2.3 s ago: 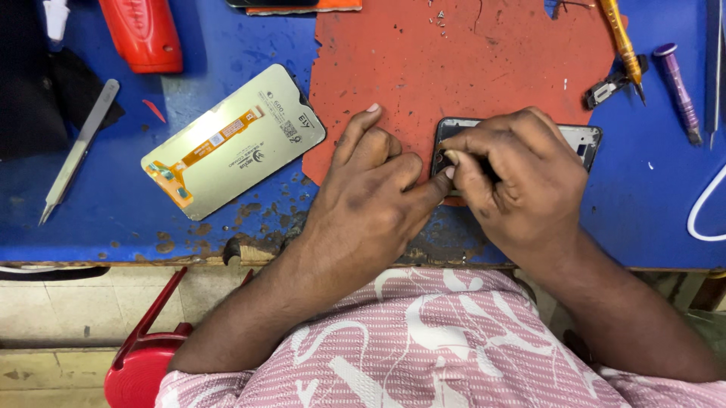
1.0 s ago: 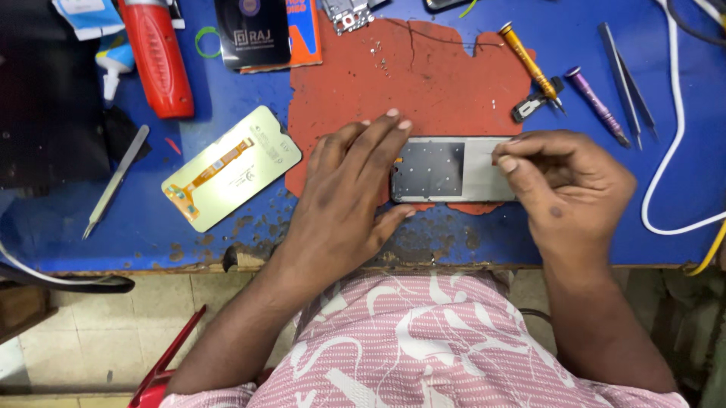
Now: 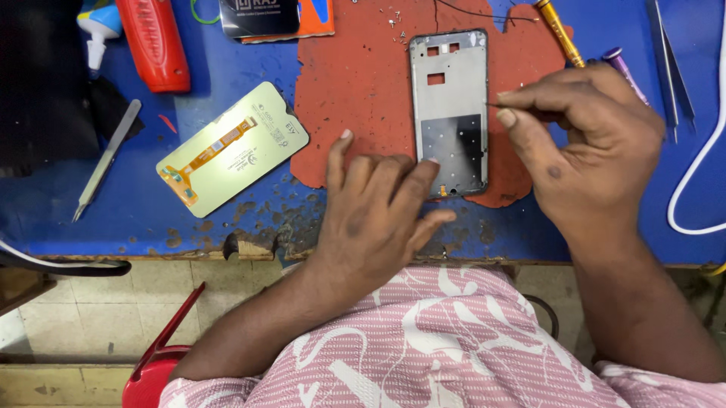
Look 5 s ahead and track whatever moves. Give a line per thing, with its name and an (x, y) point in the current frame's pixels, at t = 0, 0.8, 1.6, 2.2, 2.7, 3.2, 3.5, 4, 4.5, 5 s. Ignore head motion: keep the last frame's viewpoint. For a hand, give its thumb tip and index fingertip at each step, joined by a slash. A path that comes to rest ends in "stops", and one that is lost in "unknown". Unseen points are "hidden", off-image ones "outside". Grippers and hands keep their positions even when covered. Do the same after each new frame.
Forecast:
grey and black phone frame: (450, 113) (478, 135) (477, 129) stops
small thin metal blade: (497, 107) (520, 112) (481, 85) (482, 72) (480, 70) (474, 77) (470, 92) (467, 88) (467, 83) (466, 92)
left hand: (456, 220)/(432, 160) (438, 223)/(439, 135) (438, 210)/(440, 157) (448, 217)/(451, 153) stops
right hand: (508, 109)/(516, 100) (532, 121)/(532, 113) (499, 91)/(495, 83) (485, 73)/(484, 69) (485, 76)/(480, 68) (483, 80)/(478, 72) (474, 91)/(475, 86) (475, 89)/(477, 83) (478, 85)/(475, 79) (474, 94)/(473, 89)

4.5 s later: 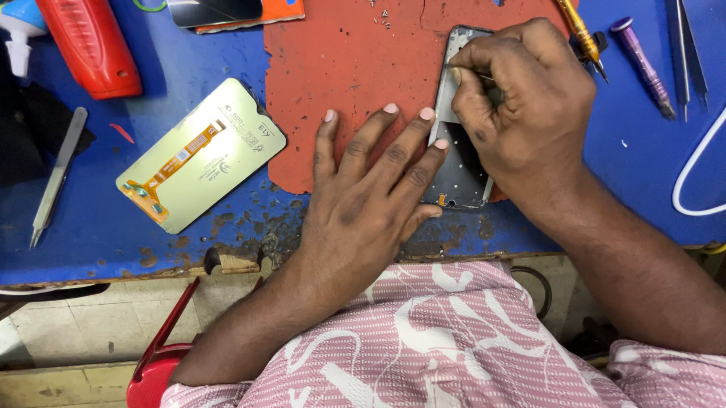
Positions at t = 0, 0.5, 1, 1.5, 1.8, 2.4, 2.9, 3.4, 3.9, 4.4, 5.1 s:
small thin metal blade: (461, 68) (460, 78) (457, 81) (454, 91) (445, 115) (450, 108) (446, 119) (440, 139) (433, 159) stops
left hand: (439, 217)/(441, 150) (438, 215)/(440, 148) (436, 215)/(438, 148) (437, 214)/(438, 148) (436, 211)/(424, 137) (439, 213)/(419, 125) (437, 212)/(416, 121) (436, 211)/(417, 121) (431, 210)/(420, 119) (423, 205)/(420, 118) (426, 209)/(413, 118)
right hand: (473, 69)/(469, 64) (469, 80)/(468, 75) (467, 82)/(464, 80) (460, 94)/(461, 86) (452, 114)/(459, 109) (452, 111)/(460, 108) (450, 122)/(458, 120) (446, 144)/(452, 135) (444, 165)/(447, 153) stops

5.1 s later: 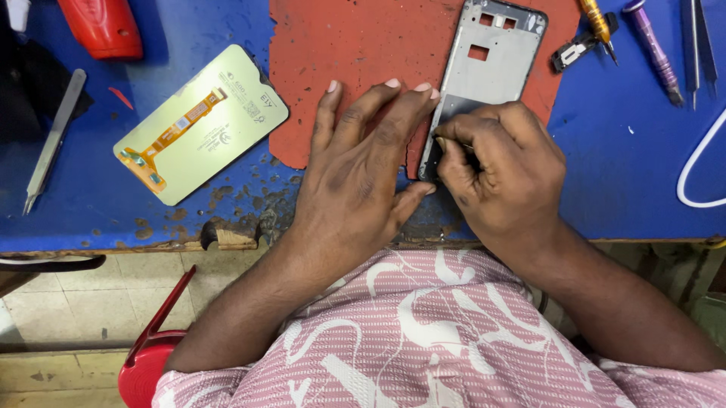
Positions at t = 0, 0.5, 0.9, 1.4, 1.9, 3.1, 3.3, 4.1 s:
small thin metal blade: (442, 137) (433, 150) (436, 143) (431, 155) (437, 144) (430, 159) (427, 166) (427, 172)
left hand: (430, 192)/(423, 92) (423, 185)/(434, 92) (425, 189)/(436, 92) (423, 179)/(431, 85) stops
right hand: (447, 140)/(450, 132) (437, 160)/(442, 143) (440, 152)/(445, 134) (434, 158)/(441, 149) (438, 148)/(444, 140) (431, 163)/(441, 154) (430, 168)/(439, 157) (430, 175)/(437, 161)

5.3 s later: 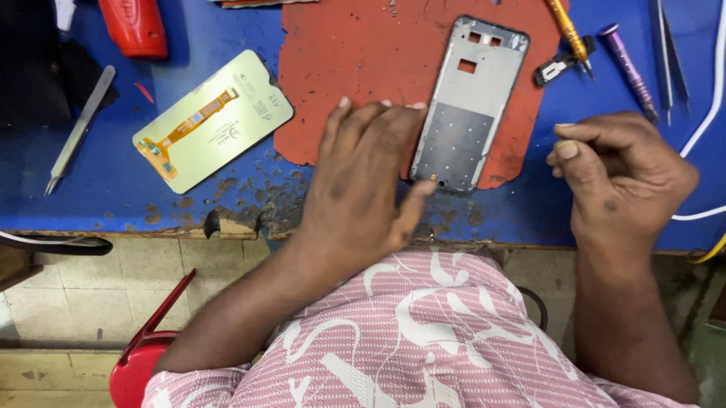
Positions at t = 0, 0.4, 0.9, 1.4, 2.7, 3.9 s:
grey and black phone frame: (470, 104) (457, 103) (444, 152) (478, 156) (472, 162) (473, 160)
small thin metal blade: (561, 139) (539, 147) (542, 158) (473, 136) (444, 123) (444, 121)
left hand: (435, 180)/(418, 105) (447, 167)/(434, 83) (384, 186)/(440, 104) (398, 197)/(416, 165) (408, 201)/(424, 164) (405, 204)/(422, 162)
right hand: (566, 134)/(568, 129) (543, 149)/(555, 136) (548, 157)/(563, 152) (486, 136)/(489, 128) (428, 127)/(440, 117) (435, 115)/(441, 112)

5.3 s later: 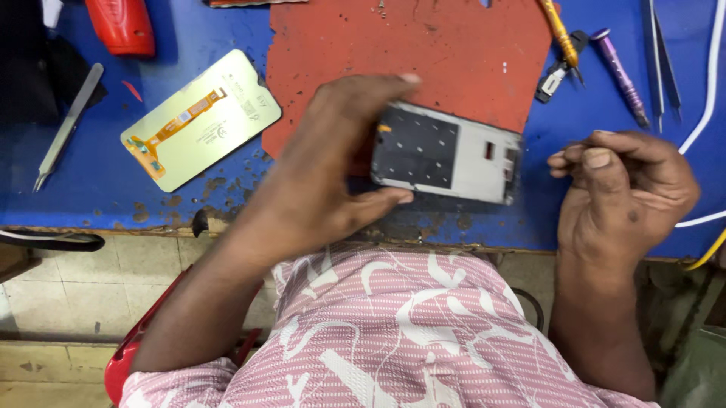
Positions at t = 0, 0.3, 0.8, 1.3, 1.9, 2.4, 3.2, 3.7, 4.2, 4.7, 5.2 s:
grey and black phone frame: (448, 154) (391, 133) (439, 119) (449, 124) (448, 122) (449, 122) (446, 124) (445, 117) (442, 115) (436, 112) (431, 112)
small thin metal blade: (577, 145) (568, 141) (503, 74) (479, 56) hidden hidden hidden hidden hidden hidden hidden
left hand: (405, 204)/(404, 86) (409, 60)/(421, 17) (466, 68)/(454, 15) (476, 71)/(461, 19) (478, 66)/(468, 8) (479, 65)/(468, 8) (474, 65)/(466, 10) (470, 62)/(462, 8) (467, 57)/(460, 12) (460, 51)/(458, 13) (450, 46)/(441, 50)
right hand: (598, 149)/(601, 147) (582, 141)/(590, 137) (522, 75)/(514, 66) (487, 57)/(491, 55) (485, 65)/(490, 58) (485, 61)/(490, 57) (478, 73)/(485, 63) (472, 87)/(482, 75) (465, 126)/(471, 117) (447, 152)/(450, 138) (439, 178)/(441, 168)

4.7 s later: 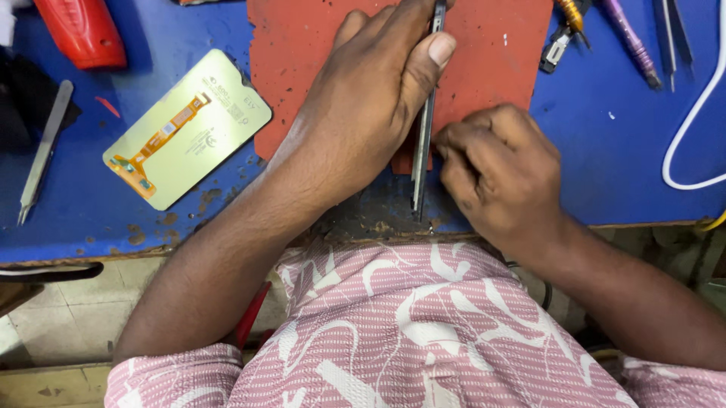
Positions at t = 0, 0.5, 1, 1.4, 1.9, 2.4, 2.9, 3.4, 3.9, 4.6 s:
grey and black phone frame: (428, 111) (422, 112) (416, 113) (413, 113) (416, 110) (426, 110) (434, 114) stops
small thin metal blade: hidden hidden hidden hidden hidden (462, 80) (475, 83) (492, 37) (486, 40) (478, 68)
left hand: (447, 45)/(443, 1) (434, 42)/(428, 44) (432, 32)/(425, 44) (423, 30)/(415, 62) (423, 41)/(413, 64) (447, 39)/(428, 30) (451, 62)/outside (464, 55)/(446, 0) stops
right hand: (446, 149)/(447, 135) (439, 176)/(440, 167) (434, 193)/(432, 181) (430, 199)/(430, 185) (433, 200)/(430, 187) (488, 82)/(491, 77) (468, 85)/(474, 76) (496, 50)/(496, 43) (488, 44)/(489, 40) (473, 67)/(480, 63)

